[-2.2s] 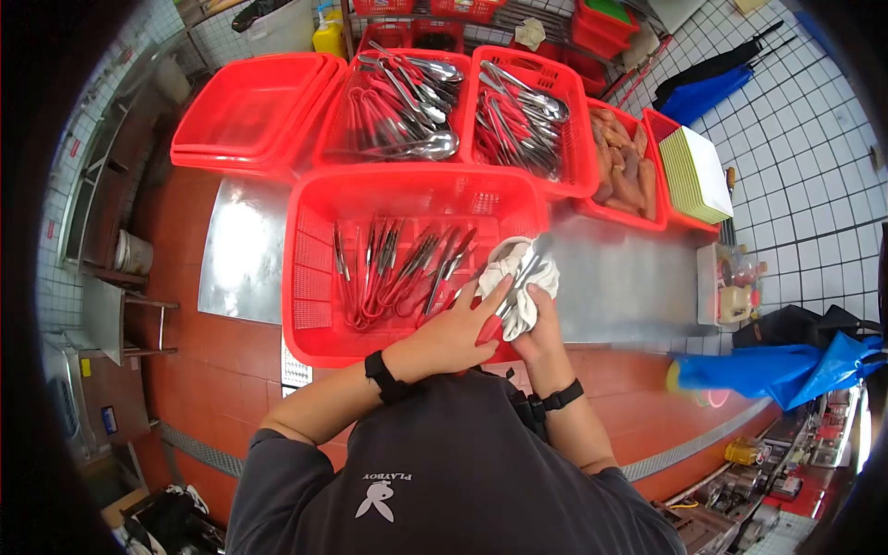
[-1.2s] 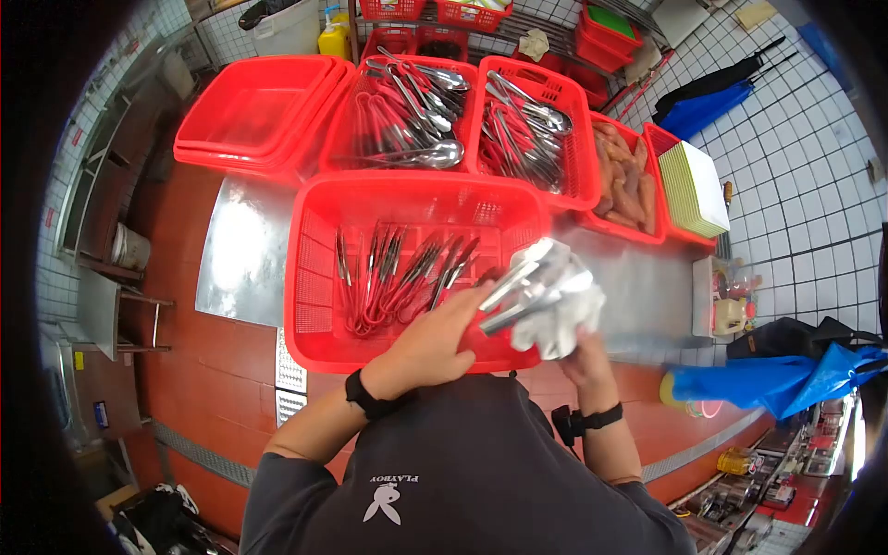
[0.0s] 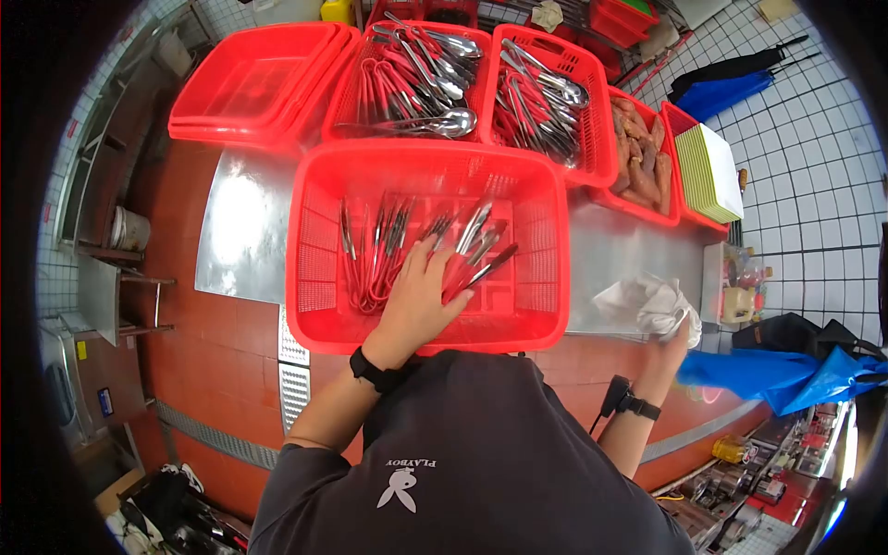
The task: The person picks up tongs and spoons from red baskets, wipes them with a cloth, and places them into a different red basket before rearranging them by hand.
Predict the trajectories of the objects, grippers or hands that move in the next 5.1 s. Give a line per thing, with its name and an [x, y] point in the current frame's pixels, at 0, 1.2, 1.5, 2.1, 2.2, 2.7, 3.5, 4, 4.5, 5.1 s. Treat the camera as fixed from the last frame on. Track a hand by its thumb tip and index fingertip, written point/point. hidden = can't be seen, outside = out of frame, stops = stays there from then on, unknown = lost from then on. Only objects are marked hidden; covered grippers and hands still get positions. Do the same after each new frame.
white cloth: [655, 307] [585, 281] [585, 281] [585, 281] [585, 281] [585, 281] [585, 281] [585, 281] [597, 270] [509, 234]
red-handled steel tongs: hidden hidden hidden hidden [394, 134] [413, 133] [348, 144] [390, 233] [459, 257] [518, 297]
left hand: [459, 294]/[448, 249] [390, 181]/[389, 154] [390, 133]/[382, 113] [388, 140]/[383, 126] [389, 139]/[380, 126] [391, 130]/[390, 117] [326, 186]/[324, 167] [418, 305]/[411, 285] [444, 312]/[434, 285] [483, 321]/[494, 291]
right hand: [686, 314]/[678, 302] [539, 298]/[578, 281] stops

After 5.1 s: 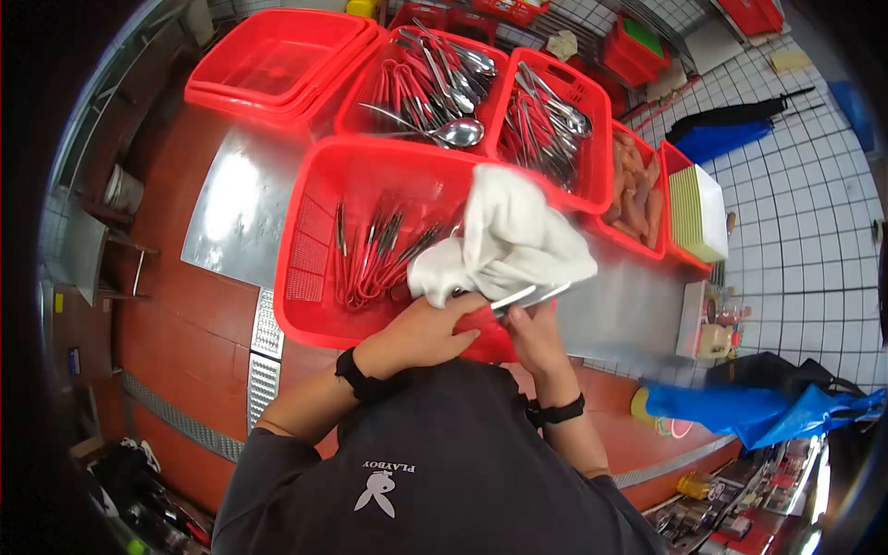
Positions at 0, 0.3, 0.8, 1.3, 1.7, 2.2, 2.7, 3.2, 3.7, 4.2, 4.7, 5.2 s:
white cloth: [506, 243] [535, 266] [547, 275] [512, 291] [560, 306] [551, 311] [565, 306] [583, 309] stops
red-handled steel tongs: [508, 304] [523, 300] [538, 304] [572, 328] [545, 342] [450, 276] [450, 284] [454, 282] [449, 271] [448, 268] [436, 266] [439, 256]
left hand: [471, 324]/[486, 296] [476, 338]/[492, 310] [488, 355]/[500, 332] [517, 386]/[528, 360] [485, 383]/[495, 369] [433, 339]/[432, 323] [428, 338]/[425, 317] [434, 335]/[428, 317] [432, 324]/[427, 311] [432, 320]/[426, 306] [422, 316]/[415, 300] [408, 307]/[409, 294]
right hand: [521, 305]/[531, 266] [545, 288]/[546, 269] [583, 338]/[586, 291] [546, 335]/[549, 308] [622, 315]/[625, 301] [598, 330]/[603, 326] [589, 298]/[595, 292] [714, 435]/[681, 420] [749, 474]/[724, 496] [742, 467]/[721, 478] [666, 332]/[639, 300] [529, 326]/[567, 308]

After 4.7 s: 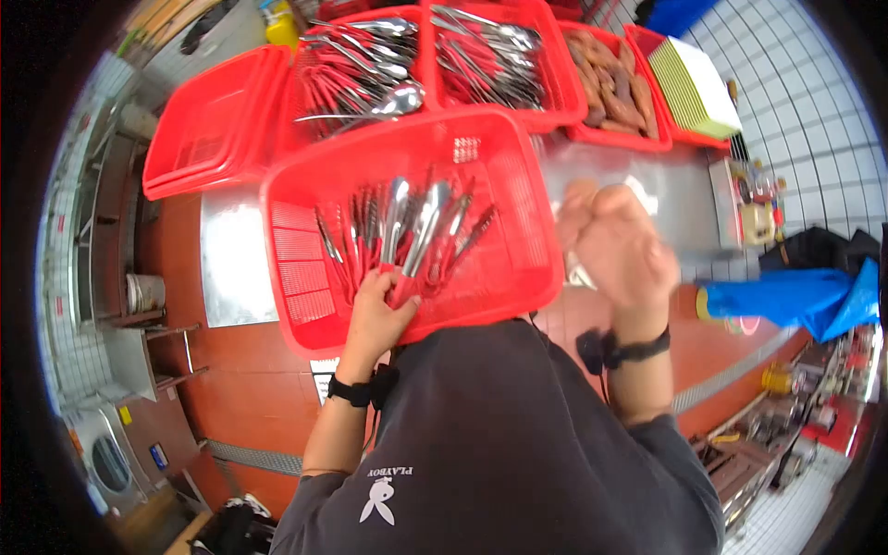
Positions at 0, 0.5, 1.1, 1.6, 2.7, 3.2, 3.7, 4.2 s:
red-handled steel tongs: [409, 243] [411, 231] [436, 224] [445, 228] hidden hidden hidden hidden
left hand: [413, 297]/[401, 285] [399, 293]/[395, 280] [432, 253]/[433, 248] [444, 260]/[443, 251] [374, 303]/[376, 296] [338, 323]/[339, 316] [321, 306]/[322, 300] [315, 295]/[314, 289]
right hand: [664, 245]/[614, 213] [550, 262]/[585, 231] unknown

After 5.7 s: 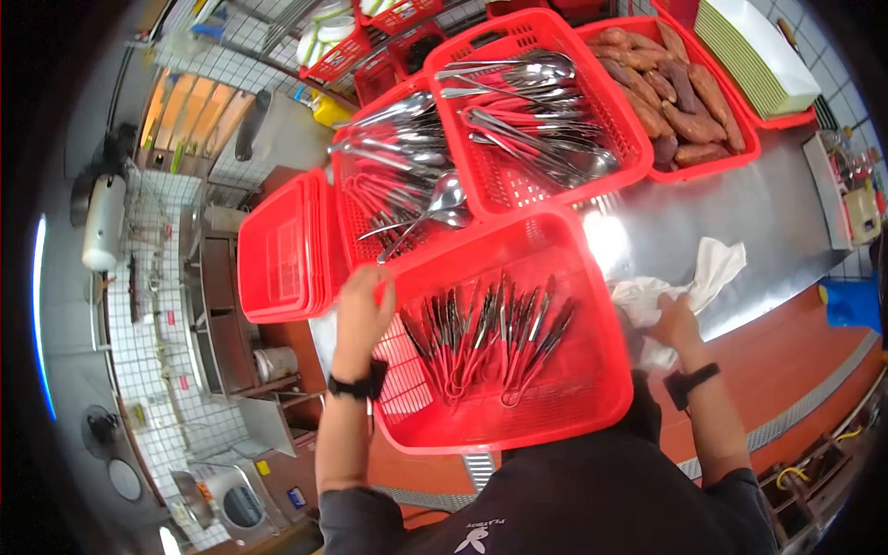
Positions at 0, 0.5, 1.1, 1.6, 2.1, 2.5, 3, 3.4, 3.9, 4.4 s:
white cloth: [676, 291] [684, 274] [680, 271] [676, 287] [793, 292] [564, 436] [561, 431] [548, 442] [537, 456] [583, 412]
long steel tongs with red grip: hidden [398, 116] [373, 141] [406, 343] [440, 353] [536, 420] [523, 401] [534, 387] [539, 415] [543, 394]
left hand: [391, 285]/[390, 276] [381, 152]/[381, 114] [337, 186]/[336, 164] [441, 397]/[430, 373] [453, 417]/[440, 380] [515, 472]/[502, 411] [507, 467]/[491, 406] [504, 453]/[495, 399] [509, 455]/[497, 401] [509, 441]/[506, 395]
right hand: [640, 331]/[662, 302] [647, 315]/[658, 294] [639, 311]/[655, 285] [659, 310]/[674, 294] [796, 377]/[789, 324] [586, 447]/[584, 403] [545, 425]/[536, 394] [531, 453]/[524, 420] [532, 479]/[515, 443] [566, 412]/[551, 392]

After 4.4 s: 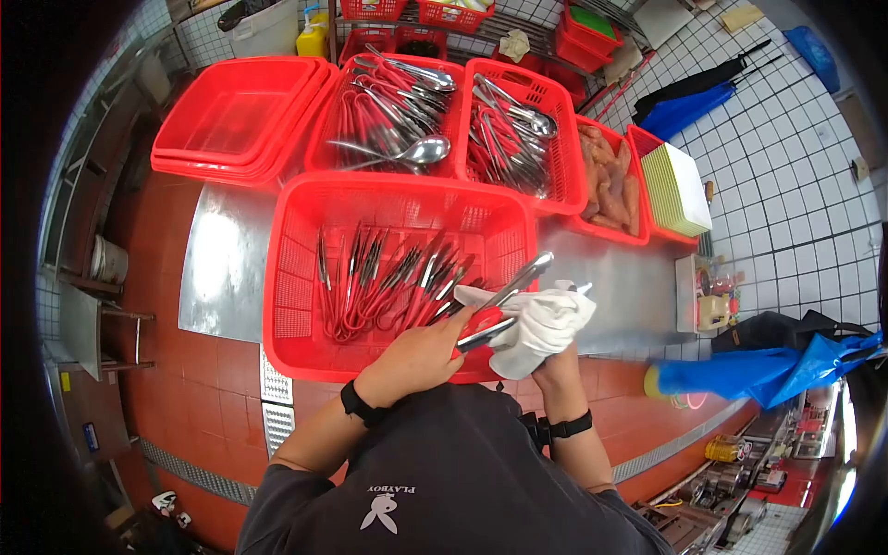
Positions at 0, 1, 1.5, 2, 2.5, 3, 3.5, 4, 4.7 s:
white cloth: [538, 327] [551, 330] [624, 323] [623, 358] [613, 356] [611, 352] [609, 349] [597, 349] [594, 366]
long steel tongs with red grip: [511, 305] [551, 360] [508, 345] [441, 291] [448, 308] [442, 318] stops
left hand: [458, 354]/[469, 306] [483, 386]/[505, 345] [449, 381]/[472, 340] [413, 326]/[406, 291] [430, 342]/[420, 307] [429, 354]/[420, 322] [417, 345]/[407, 319] [409, 347]/[404, 336] [414, 363]/[418, 356]
right hand: [545, 310]/[526, 299] [554, 320]/[536, 311] [679, 329]/[668, 312] [653, 351]/[648, 344] [651, 353]/[649, 350] [648, 349]/[643, 342] [644, 344]/[640, 335] [626, 343]/[619, 331] [598, 365]/[611, 350]

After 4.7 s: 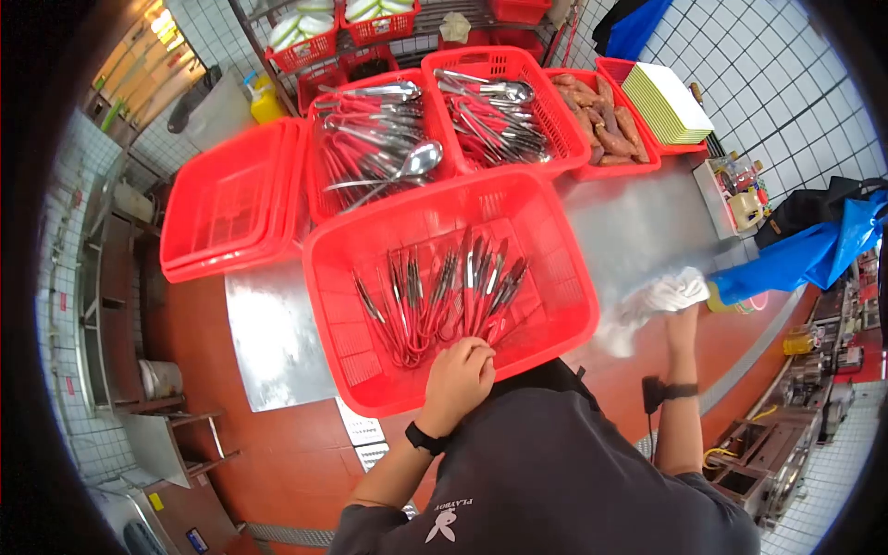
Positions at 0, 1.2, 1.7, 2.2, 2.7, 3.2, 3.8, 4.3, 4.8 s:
white cloth: [655, 302] [601, 264] [601, 264] [606, 261] [569, 161] [594, 253] [687, 279] [661, 269] [657, 281]
steel ladle: [408, 168] [404, 176] [410, 177] [363, 210] [506, 241] [586, 269] [605, 282] [632, 296] [641, 298]
left hand: [487, 362]/[489, 354] [392, 194]/[388, 180] [403, 186]/[393, 190] [358, 247]/[366, 249] [505, 285]/[517, 282] [554, 315]/[553, 346] [547, 342]/[537, 361] [579, 342]/[568, 354] [584, 350]/[566, 354]
right hand: [659, 301]/[666, 282] [590, 272]/[601, 258] [589, 270]/[599, 254] [597, 268]/[604, 253] [608, 216]/[594, 188] [601, 241]/[607, 215] [709, 275]/[711, 247] [677, 261]/[687, 243] [674, 288]/[667, 274]

